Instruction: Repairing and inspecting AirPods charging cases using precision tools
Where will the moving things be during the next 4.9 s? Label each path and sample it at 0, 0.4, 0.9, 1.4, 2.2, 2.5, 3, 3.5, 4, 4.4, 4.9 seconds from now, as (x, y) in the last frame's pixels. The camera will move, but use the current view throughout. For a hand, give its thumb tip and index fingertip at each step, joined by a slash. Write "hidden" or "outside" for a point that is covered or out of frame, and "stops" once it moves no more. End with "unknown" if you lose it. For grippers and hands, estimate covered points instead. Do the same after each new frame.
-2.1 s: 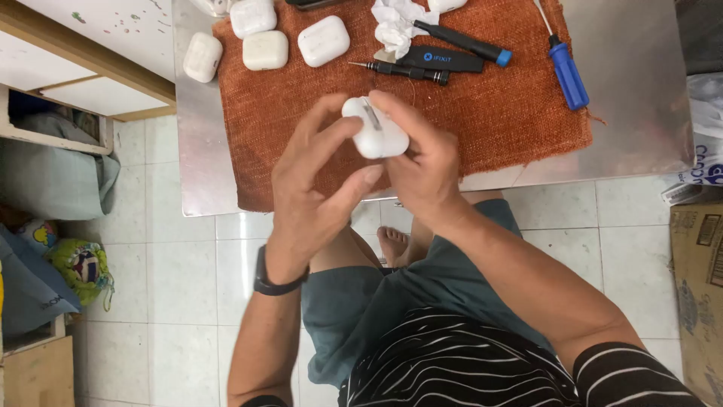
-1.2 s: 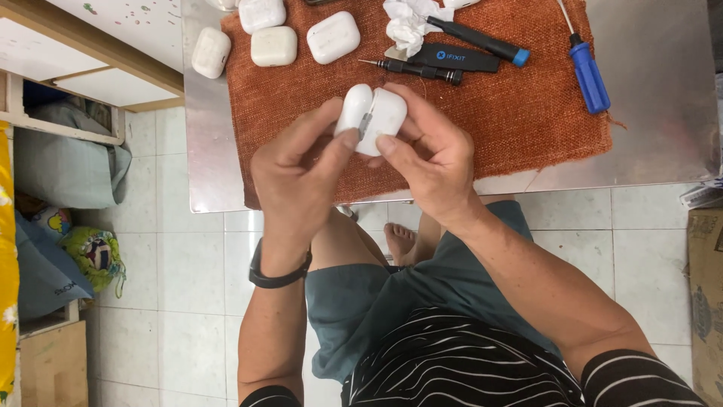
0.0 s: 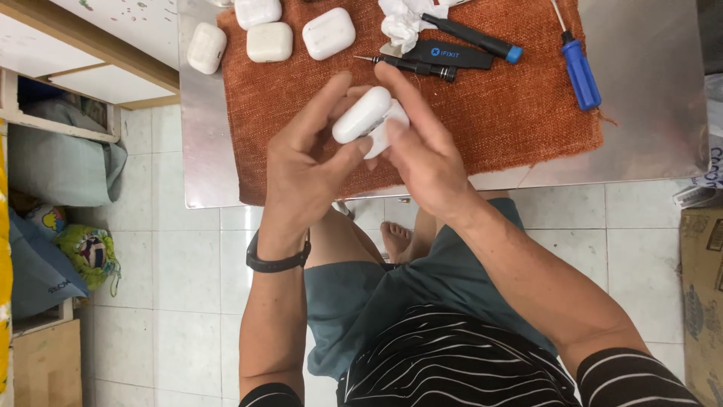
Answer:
white AirPods Pro charging case: (371, 120) (378, 119) (371, 118) (383, 125) (387, 154) (382, 160) (371, 168) (368, 176) (373, 162) (364, 164) (366, 144)
left hand: (369, 144)/(346, 76) (373, 172)/(356, 112) (370, 143)/(338, 91) (383, 142)/(368, 105) (380, 157)/(361, 131) (373, 162)/(364, 131) (360, 167)/(352, 139) (365, 171)/(358, 141) (372, 168)/(357, 125) (370, 180)/(346, 126) (369, 155)/(366, 133)
right hand: (391, 122)/(380, 70) (375, 134)/(374, 95) (400, 139)/(385, 85) (397, 126)/(408, 70) (395, 149)/(388, 114) (391, 159)/(392, 119) (379, 170)/(380, 122) (378, 152)/(374, 133) (396, 146)/(376, 125) (373, 159)/(372, 125) (378, 150)/(373, 135)

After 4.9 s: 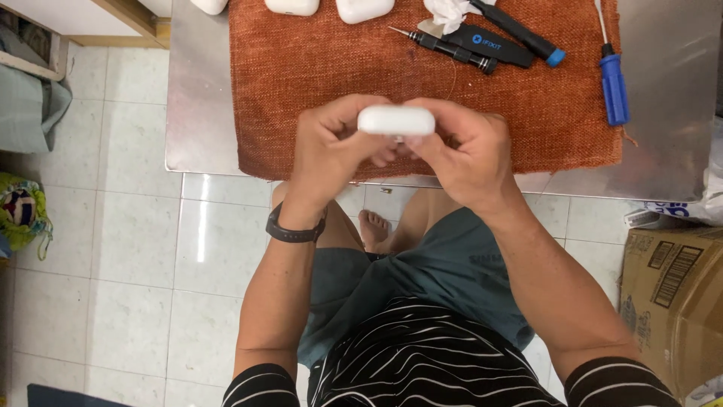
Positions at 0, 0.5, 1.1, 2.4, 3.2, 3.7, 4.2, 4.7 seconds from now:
white AirPods Pro charging case: (396, 122) (396, 118) (413, 109) (400, 127) (372, 99) (379, 98) (384, 95) (384, 94)
left hand: (398, 135)/(395, 110) (394, 134)/(387, 93) (406, 136)/(394, 73) (413, 165)/(403, 81) (351, 108)/(382, 99) (378, 112)/(380, 92) (385, 109)/(385, 81) (383, 110)/(366, 58)
right hand: (412, 130)/(406, 114) (422, 133)/(421, 95) (448, 113)/(445, 80) (382, 150)/(396, 98) (393, 114)/(398, 54) (394, 114)/(401, 61) (401, 108)/(409, 60) (408, 97)/(407, 58)

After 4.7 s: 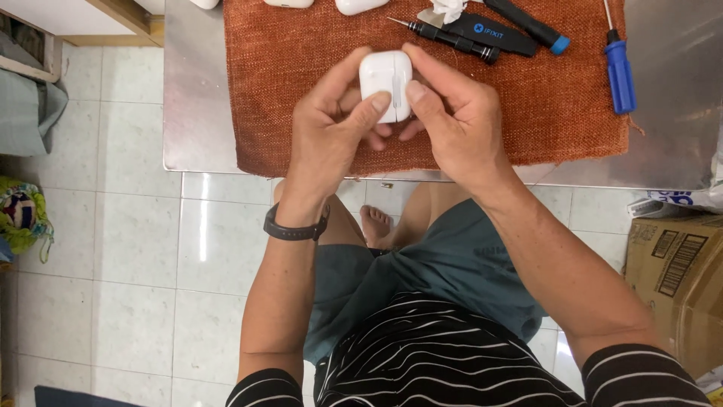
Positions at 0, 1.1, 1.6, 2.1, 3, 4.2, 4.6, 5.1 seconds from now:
white AirPods Pro charging case: (385, 86) (384, 94) (359, 120) (361, 117) (371, 93) (334, 88) (317, 97) (320, 101)
left hand: (385, 102)/(365, 48) (361, 102)/(358, 57) (354, 100)/(372, 56) (328, 92)/(323, 43) (353, 106)/(351, 58) (336, 94)/(333, 79) (321, 97)/(298, 50) (311, 110)/(299, 52)
right hand: (409, 88)/(408, 47) (395, 120)/(423, 58) (365, 134)/(400, 78) (367, 123)/(364, 69) (383, 101)/(382, 62) (503, 30)/outside (532, 37)/(553, 37) outside

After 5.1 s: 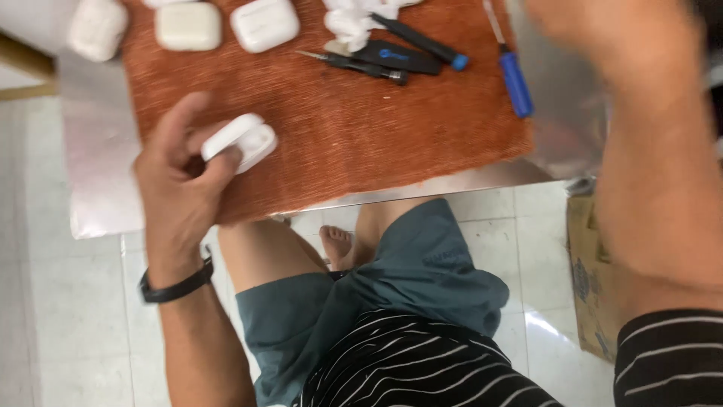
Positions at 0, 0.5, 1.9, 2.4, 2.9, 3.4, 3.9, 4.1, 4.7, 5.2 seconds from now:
white AirPods Pro charging case: (241, 142) (248, 139) (264, 154) (263, 158) (263, 161) (272, 171) (254, 164) (262, 159) (275, 161) (300, 145)
blue-handled flathead screwdriver: (507, 58) (507, 58) (327, 166) (323, 171) (337, 177) (335, 192) (322, 188) (325, 194) (339, 182) (347, 171)
left hand: (233, 153)/(209, 98) (245, 146)/(240, 120) (251, 162)/(239, 142) (251, 166)/(239, 145) (254, 169)/(240, 141) (290, 181)/(226, 131) (239, 165)/(218, 139) (247, 168)/(221, 133) (268, 160)/(267, 131) (300, 169)/(275, 145)
right hand: (479, 18)/(504, 9) (555, 53)/(545, 5) (304, 147)/(345, 168) (300, 152)/(334, 182) (314, 156)/(360, 184) (315, 170)/(351, 191) (303, 173)/(324, 194) (307, 177)/(315, 192) (327, 170)/(358, 190) (329, 160)/(356, 180)

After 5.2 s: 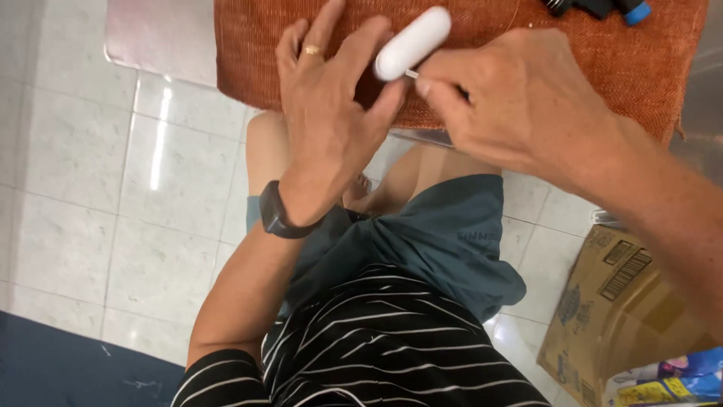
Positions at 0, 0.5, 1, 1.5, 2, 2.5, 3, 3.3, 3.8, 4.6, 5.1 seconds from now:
white AirPods Pro charging case: (412, 44) (411, 56) (305, 49) (316, 60) (320, 74) (340, 103) (345, 83) (346, 74) (353, 72) outside outside
blue-handled flathead screwdriver: (465, 95) (584, 52) (451, 130) (427, 122) (429, 131) (440, 137) (442, 97) (444, 92) (443, 87) (382, 103) (389, 99)
left hand: (395, 76)/(386, 31) (406, 84)/(406, 29) outside outside/(354, 17) outside/(358, 15) (322, 66)/(360, 48) (359, 74)/(382, 22) (360, 51)/(386, 9) (360, 14)/(379, 18) outside outside
right hand: (441, 76)/(460, 113) (537, 17)/(527, 92) (425, 92)/(417, 106) (392, 82)/(393, 108) (382, 92)/(387, 120) (391, 109)/(393, 125) (388, 86)/(385, 107) (389, 72)/(390, 105) (386, 57)/(411, 108) (344, 57)/(349, 94) (346, 51)/(354, 93)

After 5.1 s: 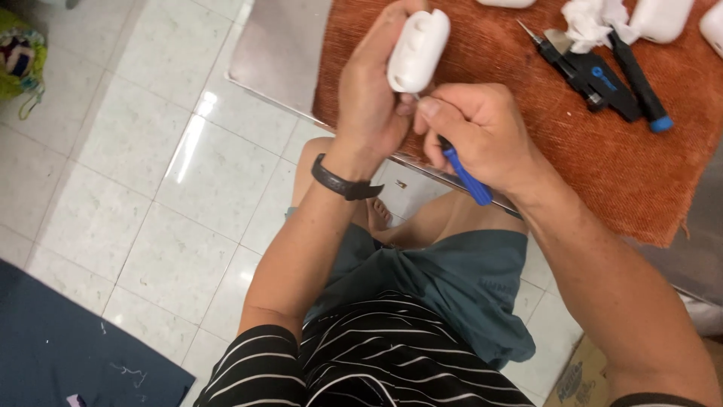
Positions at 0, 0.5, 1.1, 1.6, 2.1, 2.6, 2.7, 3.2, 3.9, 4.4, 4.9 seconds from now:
white AirPods Pro charging case: (418, 51) (413, 59) (428, 54) (441, 62) (438, 57) (441, 64) (441, 65) (446, 56) (449, 59) (447, 66) (470, 73)
blue-handled flathead screwdriver: (447, 148) (441, 151) (529, 159) (515, 138) (517, 125) (520, 111) (524, 109) (539, 92) (549, 75) (531, 98) (532, 89)
left hand: (406, 18)/(427, 22) (395, 17)/(418, 18) (446, 82)/(427, 47) (455, 85)/(437, 54) (454, 85)/(435, 49) (460, 86)/(441, 54) (457, 88)/(442, 56) (466, 82)/(461, 29) (469, 81)/(447, 2) (460, 78)/(446, 16) (470, 94)/(469, 16)
right hand: (422, 105)/(419, 138) (417, 108)/(420, 143) (492, 127)/(479, 102) (474, 103)/(501, 137) (476, 92)/(506, 136) (469, 94)/(520, 129) (472, 97)/(525, 126) (504, 73)/(540, 110) (478, 80)/(496, 6) (462, 90)/(480, 39) (471, 96)/(475, 47)

